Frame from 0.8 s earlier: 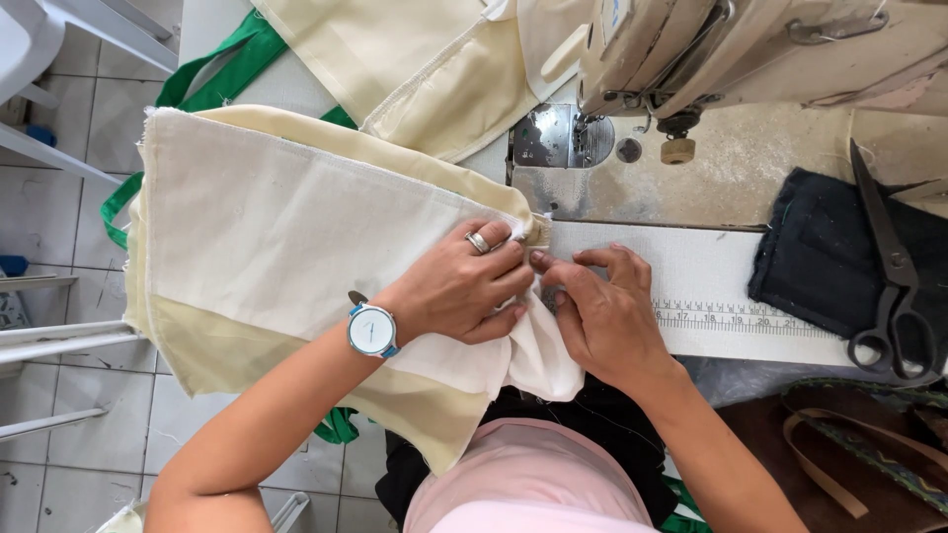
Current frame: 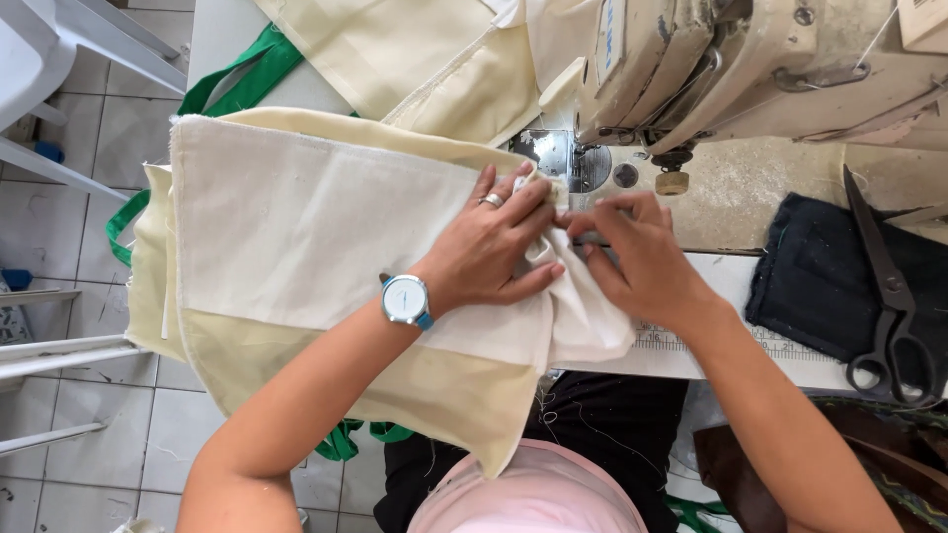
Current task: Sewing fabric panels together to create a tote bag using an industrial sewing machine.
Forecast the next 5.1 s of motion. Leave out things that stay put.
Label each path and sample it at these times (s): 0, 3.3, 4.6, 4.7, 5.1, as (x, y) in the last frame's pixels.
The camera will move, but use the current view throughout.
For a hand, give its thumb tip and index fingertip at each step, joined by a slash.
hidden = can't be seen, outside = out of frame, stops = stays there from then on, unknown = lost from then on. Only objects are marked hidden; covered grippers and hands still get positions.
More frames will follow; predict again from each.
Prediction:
cream and white tote bag with green handles: (370, 274) (385, 269) (386, 263) (387, 266) (398, 282)
left hand: (563, 271)/(553, 213) (572, 221)/(564, 174) (563, 379)/(582, 358) (524, 353)/(566, 342) (535, 320)/(568, 322)
right hand: (586, 246)/(573, 235) outside (639, 288)/(649, 261) (639, 297)/(658, 251) (620, 332)/(635, 359)

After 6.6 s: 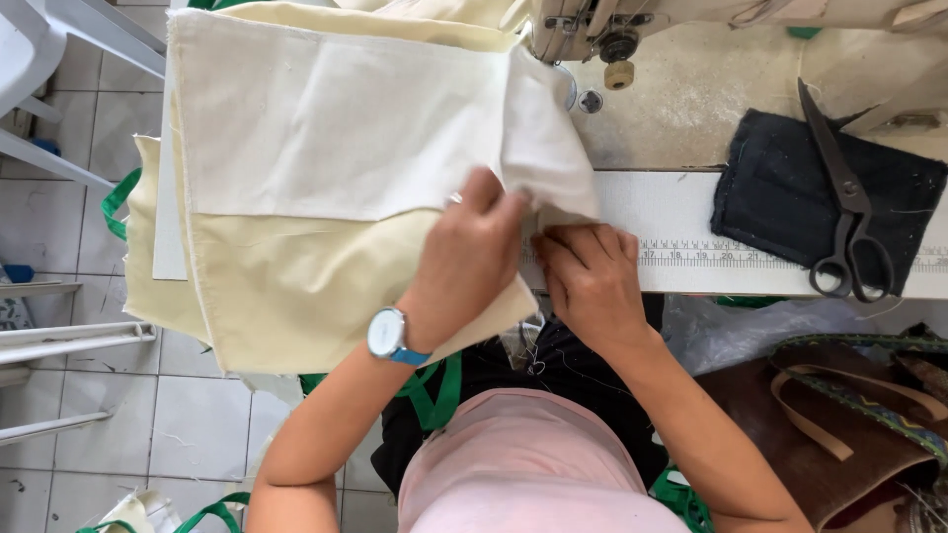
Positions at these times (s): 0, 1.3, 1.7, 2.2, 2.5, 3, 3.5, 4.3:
left hand: (508, 208)/(519, 208) (521, 239)/(527, 242) (519, 234)/(526, 230) (518, 235)/(525, 234) (521, 237)/(522, 238) (511, 234)/(519, 229) (515, 237)/(524, 229) (520, 246)/(525, 244)
right hand: (547, 247)/(540, 249) (554, 253)/(549, 248) (538, 238)/(551, 213) (557, 231)/(549, 236) (550, 249)/(545, 245) (556, 251)/(551, 234) (551, 229)/(550, 238) (555, 267)/(540, 250)

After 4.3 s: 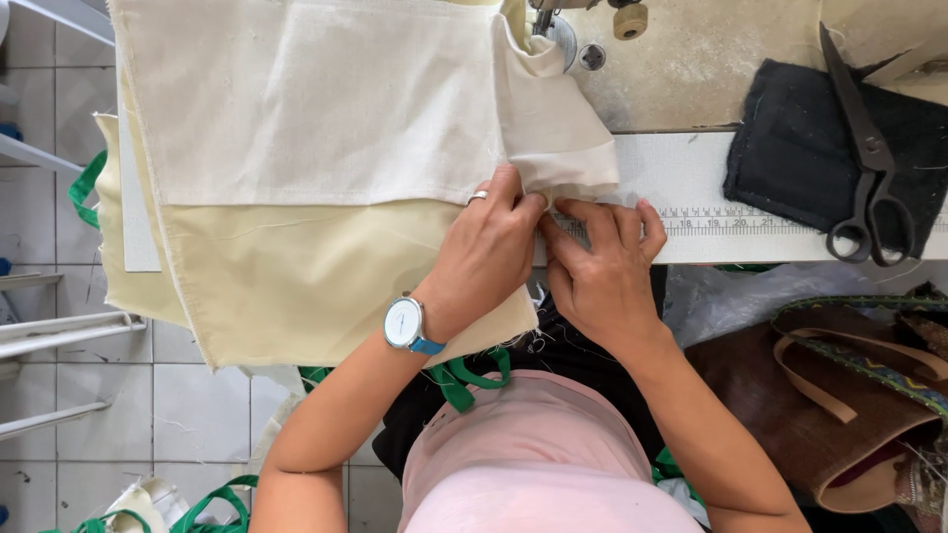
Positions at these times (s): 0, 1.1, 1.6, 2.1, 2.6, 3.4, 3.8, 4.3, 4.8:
cream and white tote bag with green handles: (341, 178) (338, 173) (336, 169) (336, 173) (330, 164) (331, 140) (330, 111) (331, 98) (329, 87)
left hand: (523, 221)/(528, 218) (534, 262)/(534, 227) (569, 244)/(555, 211) (531, 187)/(538, 122) (517, 182)/(542, 116) (510, 142)/(515, 100) (513, 108)/(513, 60) (510, 111)/(520, 99) (522, 132)/(529, 98)
right hand: (561, 243)/(545, 224) (539, 215)/(545, 204) (529, 229)/(529, 223) (534, 234)/(513, 211) (531, 239)/(508, 203) (532, 199)/(509, 161) (528, 156)/(506, 123) (524, 138)/(516, 115) (526, 144)/(520, 122)

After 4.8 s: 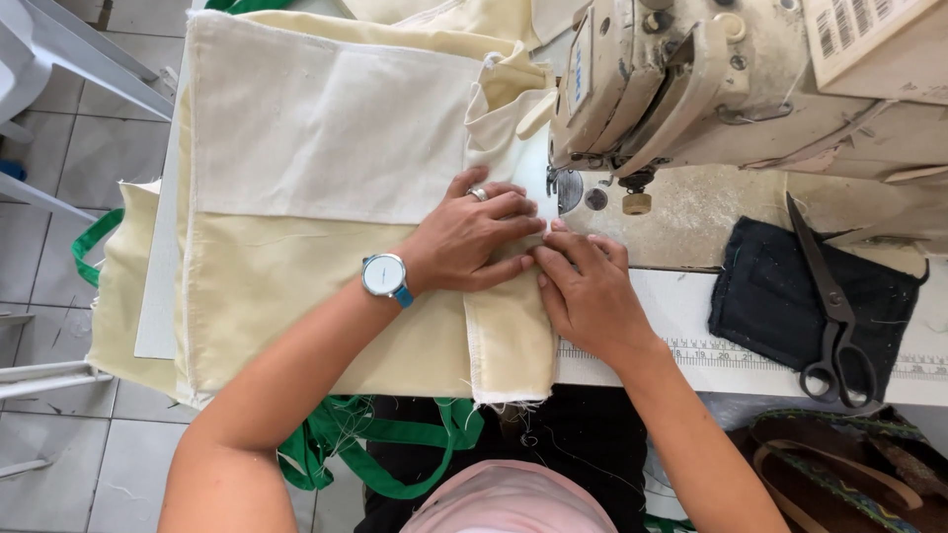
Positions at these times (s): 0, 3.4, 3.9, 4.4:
cream and white tote bag with green handles: (363, 212) (356, 192) (445, 345) (447, 376)
cream and white tote bag with green handles: (452, 18) outside (220, 113) (224, 216)
left hand: (532, 265)/(539, 233) (494, 14)/outside (398, 190)/(320, 191) (378, 246)/(298, 245)

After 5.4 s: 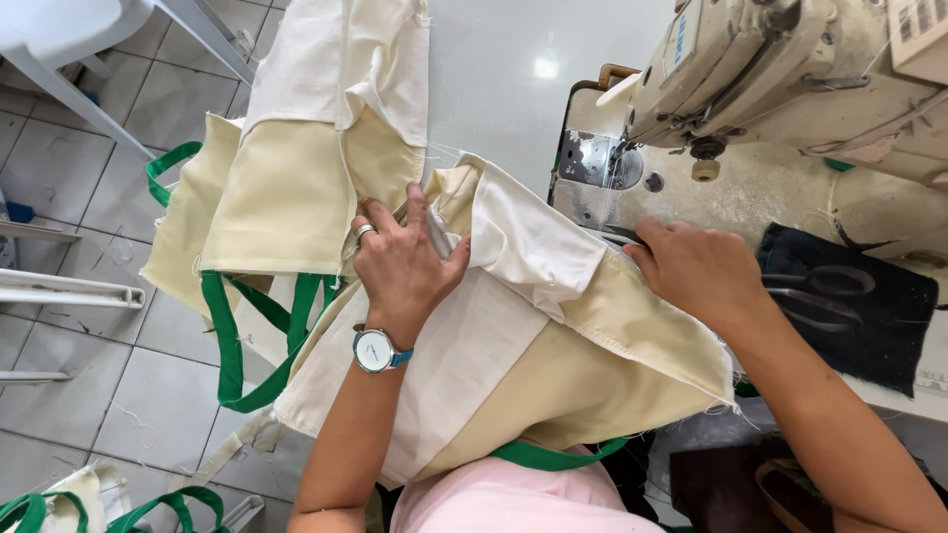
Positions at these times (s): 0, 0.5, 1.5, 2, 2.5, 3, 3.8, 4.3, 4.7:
cream and white tote bag with green handles: (504, 333) (522, 359) (507, 394) (507, 393) (499, 392) (502, 399) (507, 378) stops
cream and white tote bag with green handles: (318, 141) (314, 157) (333, 147) (333, 147) (333, 147) (333, 147) (333, 147) (333, 147) (340, 139)
large black scissors: (741, 271) (717, 249) (622, 202) (588, 202) (641, 212) (640, 209) (667, 235) (657, 246) (650, 249)
left hand: (472, 241)/(411, 184) (492, 280)/(459, 223) (512, 326)/(493, 264) (513, 325)/(493, 263) (514, 324)/(493, 263) (515, 326)/(495, 265) (524, 207)/(526, 191) (512, 170)/(511, 166) (473, 196)/(475, 202)
right hand: (636, 248)/(652, 245) (615, 220)/(634, 223) (528, 207)/(545, 196) (511, 202)/(526, 196) (557, 217)/(574, 208) (545, 213)/(565, 219) (584, 216)/(596, 215) (578, 217)/(590, 210) (572, 221)/(587, 214)

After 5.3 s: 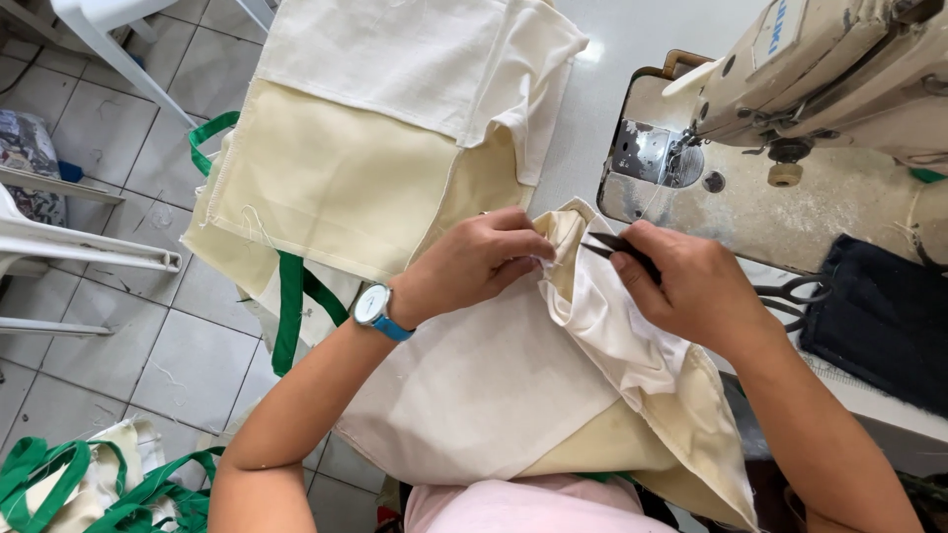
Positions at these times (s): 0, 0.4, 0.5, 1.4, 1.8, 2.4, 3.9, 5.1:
cream and white tote bag with green handles: (548, 378) (546, 374) (547, 375) (526, 378) (526, 378) (513, 400) (312, 500) outside
cream and white tote bag with green handles: (385, 121) (385, 121) (385, 121) (385, 121) (385, 121) (346, 166) outside hidden
large black scissors: (704, 281) (682, 295) (677, 297) (808, 280) (869, 289) (851, 289) hidden hidden
flat cream and white bag panel with green handles: (219, 244) (219, 244) (219, 244) (219, 244) (219, 244) (219, 244) (280, 222) (260, 184)
left hand: (537, 260)/(547, 259) (531, 262)/(525, 256) (527, 258)/(520, 255) (341, 241)/(303, 198) (418, 189)/(403, 167) (341, 181)/(343, 191) (396, 282)/(350, 249) outside
right hand: (618, 256)/(624, 252) (594, 287)/(610, 272) (583, 289)/(604, 274) (748, 256)/(760, 251) (842, 257)/(865, 226) (676, 365)/(691, 358) (365, 483)/(335, 444) (342, 267)/(351, 232)

